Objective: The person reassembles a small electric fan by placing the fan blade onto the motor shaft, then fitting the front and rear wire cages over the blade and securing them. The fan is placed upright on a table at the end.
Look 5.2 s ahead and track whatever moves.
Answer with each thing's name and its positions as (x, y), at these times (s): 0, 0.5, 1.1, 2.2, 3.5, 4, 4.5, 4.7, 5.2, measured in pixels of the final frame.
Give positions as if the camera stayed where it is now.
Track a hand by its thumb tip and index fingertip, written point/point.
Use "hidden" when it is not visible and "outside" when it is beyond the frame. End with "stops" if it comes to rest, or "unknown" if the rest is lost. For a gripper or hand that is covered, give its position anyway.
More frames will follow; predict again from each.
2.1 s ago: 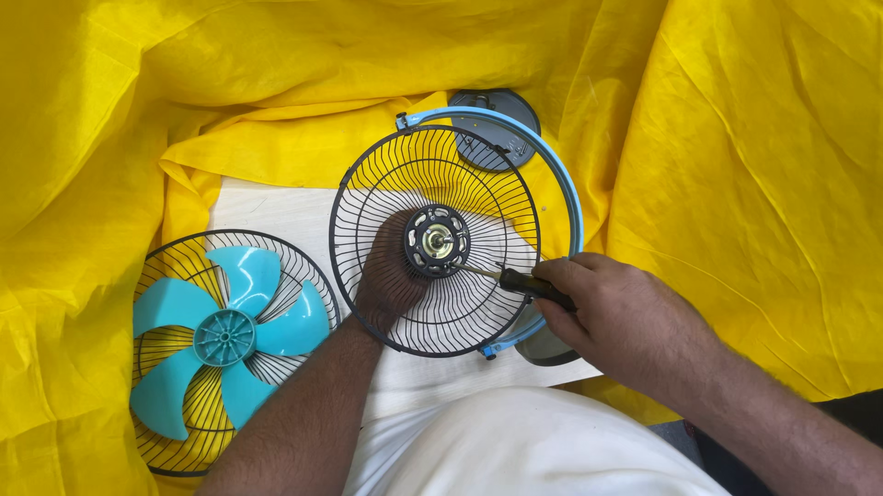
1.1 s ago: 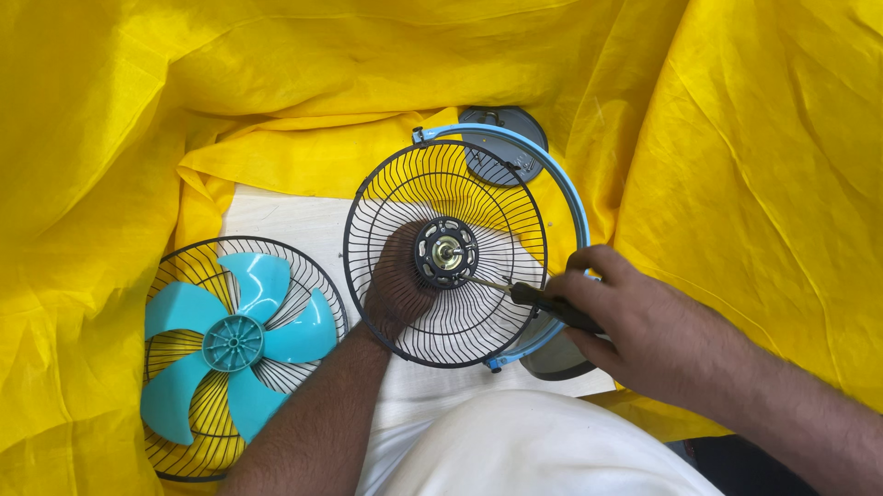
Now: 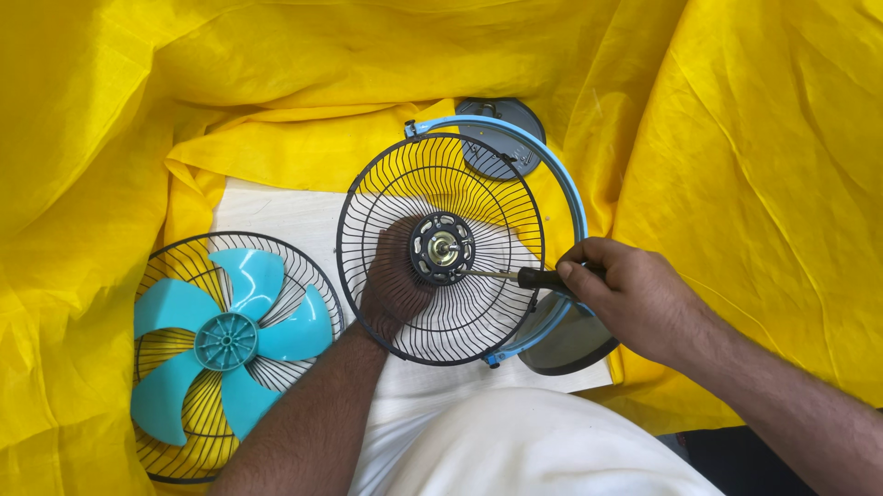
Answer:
black-handled screwdriver: (530, 278) (531, 270) (526, 269) (521, 265) (515, 261) (516, 264) (521, 266) (522, 268) (514, 263)
right hand: (568, 275)/(572, 279) (564, 275)/(575, 267) (553, 276)/(552, 254) (563, 301)/(546, 257) (533, 284)/(534, 254) (557, 299)/(532, 263) (566, 294)/(531, 256) (558, 291)/(562, 269) (568, 298)/(533, 257)

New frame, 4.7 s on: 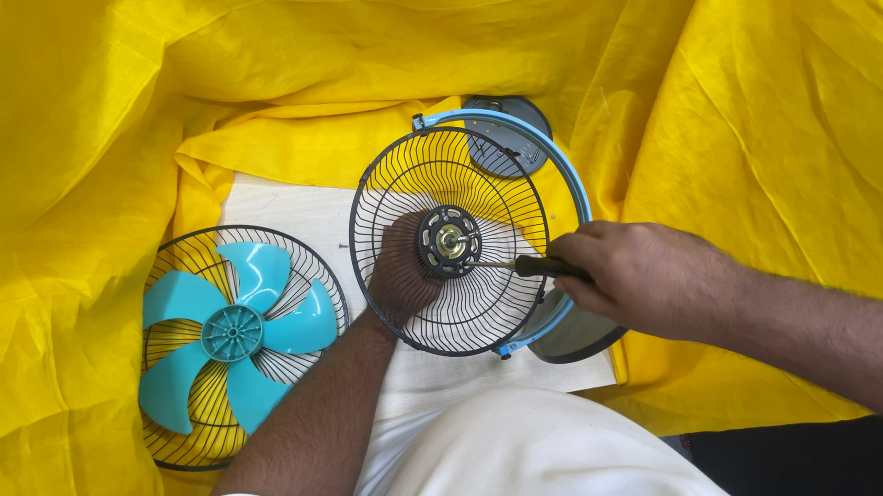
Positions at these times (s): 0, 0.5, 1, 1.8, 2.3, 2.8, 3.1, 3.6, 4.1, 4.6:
right hand: (564, 289)/(567, 268) (575, 295)/(539, 255) (571, 294)/(545, 254) (578, 311)/(532, 260) (567, 271)/(565, 235) (555, 280)/(559, 238) (554, 278)/(563, 252) (579, 323)/(533, 276) (573, 289)/(563, 253) (557, 246)/(564, 261)

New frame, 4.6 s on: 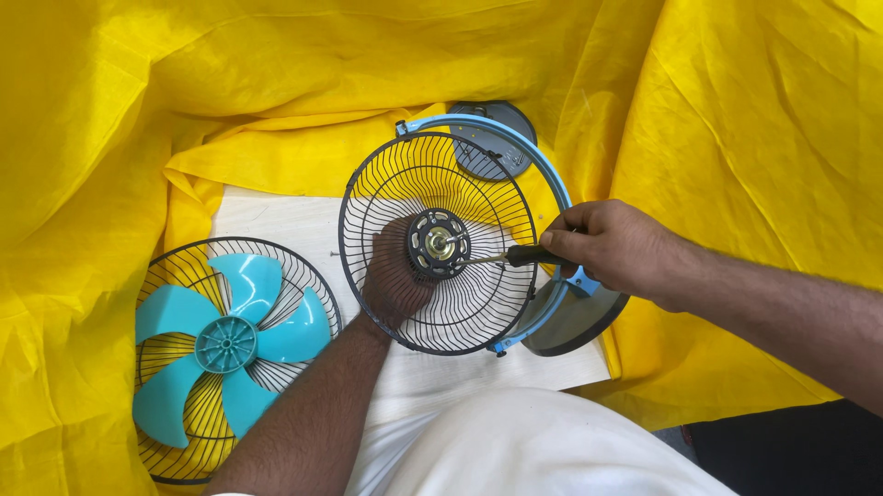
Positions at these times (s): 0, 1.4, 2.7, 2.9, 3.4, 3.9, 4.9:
right hand: (548, 244)/(555, 259) (538, 261)/(532, 236) (554, 262)/(552, 232) (569, 275)/(545, 238) (566, 274)/(543, 235) (559, 267)/(561, 242) (546, 260)/(547, 238)

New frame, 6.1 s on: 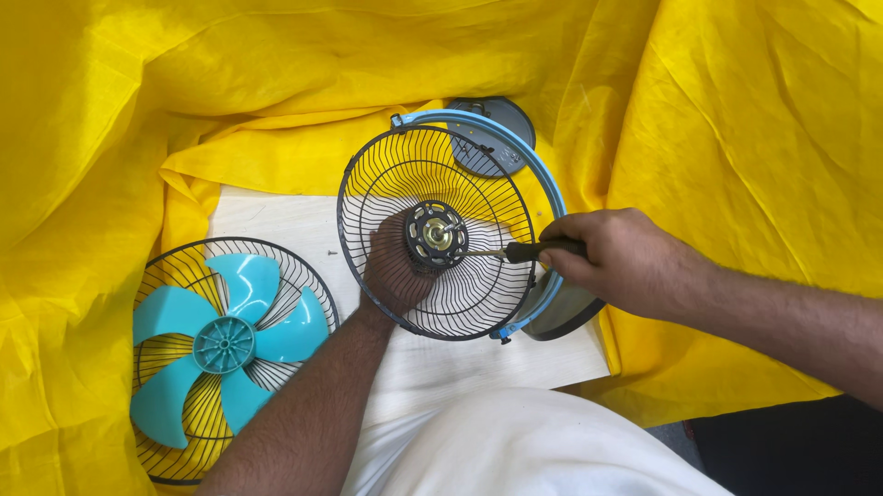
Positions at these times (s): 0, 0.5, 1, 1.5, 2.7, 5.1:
black-handled screwdriver: (519, 252) (515, 254) (516, 265) (515, 254) (517, 257) (552, 156)
fan body with motor, rear wire cage and blue stand: (436, 233) (438, 234) (437, 235) (438, 236) (438, 236) (443, 203)
left hand: (457, 255)/(429, 215) (455, 253)/(434, 217) (453, 256)/(431, 220) (453, 253)/(433, 218) (453, 255)/(430, 218) (469, 238)/(433, 185)
right hand: (548, 261)/(556, 250) (554, 281)/(532, 247) (580, 309)/(543, 271) (545, 291)/(536, 230) (542, 288)/(543, 219) (607, 162)/(604, 145)

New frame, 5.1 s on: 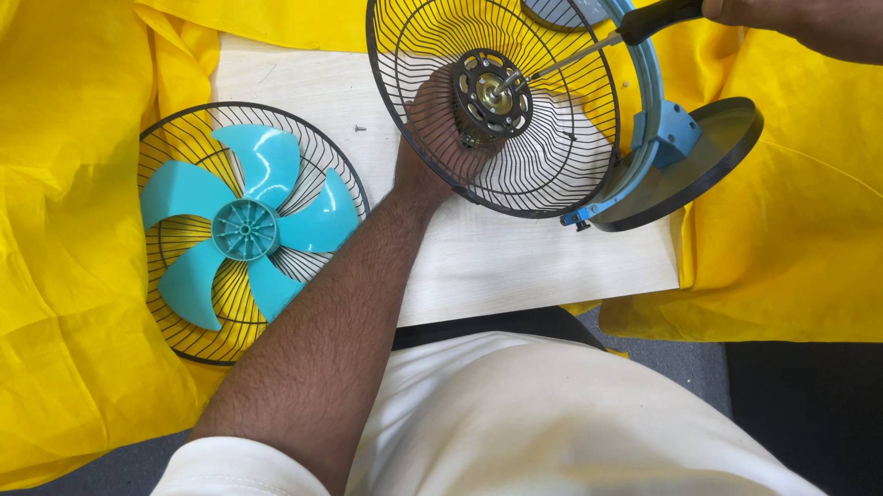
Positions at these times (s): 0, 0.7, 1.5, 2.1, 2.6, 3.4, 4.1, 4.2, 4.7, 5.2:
black-handled screwdriver: (632, 29) (630, 38) (613, 45) (613, 78) (613, 79) (609, 77) (603, 90) (601, 88) (608, 83) (606, 83)
fan body with motor, rear wire cage and blue stand: (493, 94) (495, 97) (492, 112) (491, 134) stops
left hand: (522, 136)/(481, 72) (518, 135)/(482, 72) (513, 150)/(472, 88) (508, 164)/(481, 102) stops
right hand: (707, 30)/(704, 8) (709, 33)/(706, 21) (681, 12)/outside (669, 69)/(661, 31) (676, 56)/(680, 40) (657, 50)/(658, 15) (668, 45)/(682, 51) (649, 50)/(664, 41) (654, 72)/(665, 26) (661, 74)/(656, 29)

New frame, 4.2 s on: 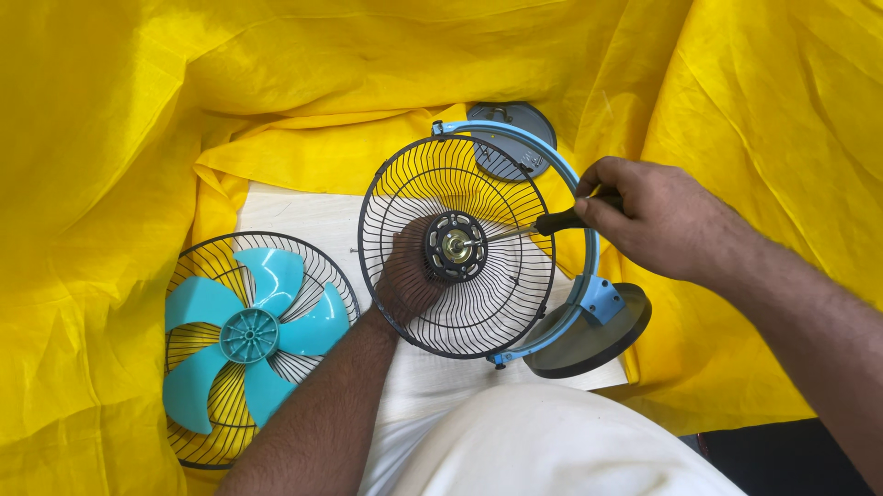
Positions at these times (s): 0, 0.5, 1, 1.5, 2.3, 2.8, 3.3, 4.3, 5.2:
right hand: (582, 203)/(594, 191) (585, 224)/(593, 186) (590, 228)/(586, 189) (603, 234)/(591, 195) (577, 194)/(597, 196) (592, 183)/(604, 193) (590, 196)/(603, 194) (582, 194)/(596, 194) (607, 160)/(612, 146)

